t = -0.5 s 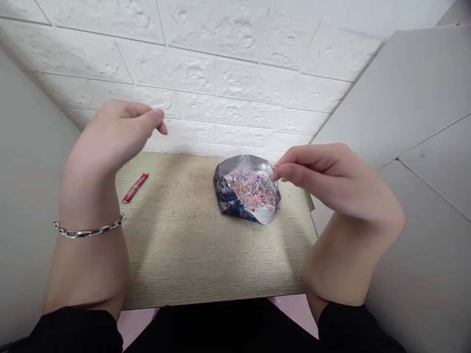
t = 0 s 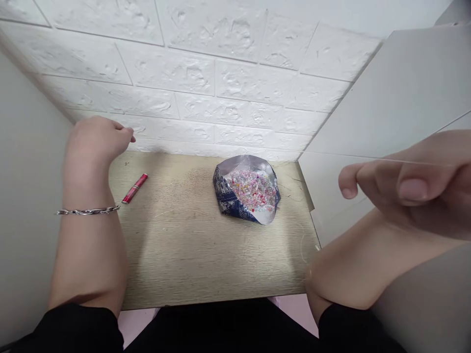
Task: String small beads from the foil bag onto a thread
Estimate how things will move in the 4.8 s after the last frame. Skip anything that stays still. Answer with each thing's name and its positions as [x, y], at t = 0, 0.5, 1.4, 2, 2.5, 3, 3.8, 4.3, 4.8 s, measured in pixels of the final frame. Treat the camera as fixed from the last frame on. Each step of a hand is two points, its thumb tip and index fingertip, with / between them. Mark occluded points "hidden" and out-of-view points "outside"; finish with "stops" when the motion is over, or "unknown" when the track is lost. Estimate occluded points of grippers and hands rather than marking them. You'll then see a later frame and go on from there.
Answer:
thin clear beading thread: [280, 150] [238, 194] [221, 153] [228, 193] [238, 179] [228, 157] [234, 206] [242, 194] [215, 159]
left hand: [139, 136]/[135, 143] [221, 139]/[238, 148] [157, 131]/[151, 133] [231, 146]/[244, 147] [228, 173]/[219, 186] unknown
right hand: [455, 181]/[409, 190] [253, 183]/[254, 198] [293, 180]/[289, 194] [244, 189]/[253, 206] [250, 182]/[254, 198] [301, 184]/[295, 200] [255, 201]/[261, 216] [244, 185]/[255, 202] [281, 183]/[279, 200]

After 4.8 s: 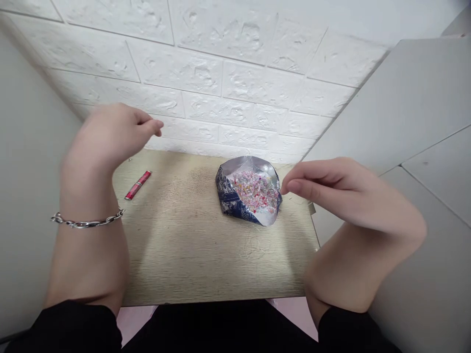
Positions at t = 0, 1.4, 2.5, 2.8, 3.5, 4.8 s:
thin clear beading thread: [222, 159] [222, 175] [278, 193] [245, 168] [237, 167] hidden
left hand: [163, 126]/[158, 136] [227, 146]/[225, 166] [305, 289]/[314, 272] [253, 276]/[260, 248] [247, 259]/[244, 270] unknown
right hand: [289, 185]/[286, 201] [228, 215]/[215, 199] [266, 133]/[259, 157] [266, 137]/[255, 163] [266, 151]/[258, 179] unknown

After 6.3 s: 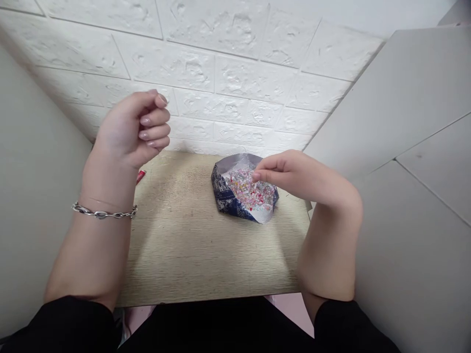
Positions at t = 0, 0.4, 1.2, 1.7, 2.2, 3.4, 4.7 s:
thin clear beading thread: [217, 146] [220, 171] [238, 141] [284, 151] [247, 149] [242, 172] [249, 184]
left hand: [163, 108]/[157, 108] [207, 154]/[206, 163] [208, 134]/[211, 145] [217, 206]/[229, 202] [122, 98]/[205, 85] [247, 167]/[237, 183] [250, 182]/[242, 193]
right hand: [254, 175]/[263, 188] [235, 175]/[227, 156] [267, 141]/[263, 148] [362, 92]/[339, 97] [280, 132]/[276, 140] [244, 182]/[245, 189] [263, 195]/[258, 198]

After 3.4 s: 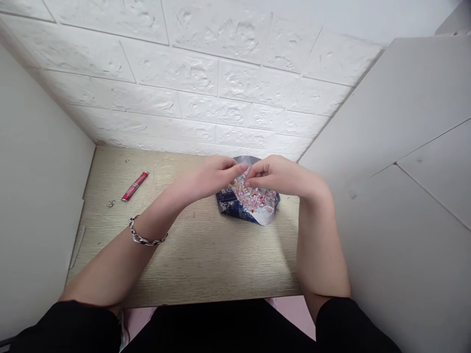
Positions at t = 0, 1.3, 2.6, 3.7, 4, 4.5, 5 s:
thin clear beading thread: [245, 175] [252, 186] [250, 188] stops
left hand: [250, 170]/[240, 185] [253, 185]/[245, 195] [251, 190]/[252, 196] [252, 194]/[253, 200] [253, 194]/[253, 201] [252, 192]/[252, 202] [254, 190]/[250, 203]
right hand: [247, 185]/[248, 191] [265, 197]/[260, 200] [259, 188]/[257, 188] [254, 191]/[254, 192] [254, 192]/[253, 192] [254, 193]/[249, 194] [256, 194]/[250, 197]

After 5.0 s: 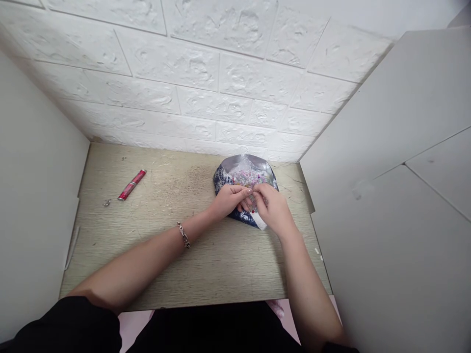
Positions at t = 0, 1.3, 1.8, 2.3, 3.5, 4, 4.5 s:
right hand: [257, 194]/[251, 197] [254, 193]/[248, 193] [254, 197]/[250, 200] [256, 197]/[251, 197] [265, 200]/[264, 203] [262, 202]/[261, 205] [265, 197]/[263, 200]

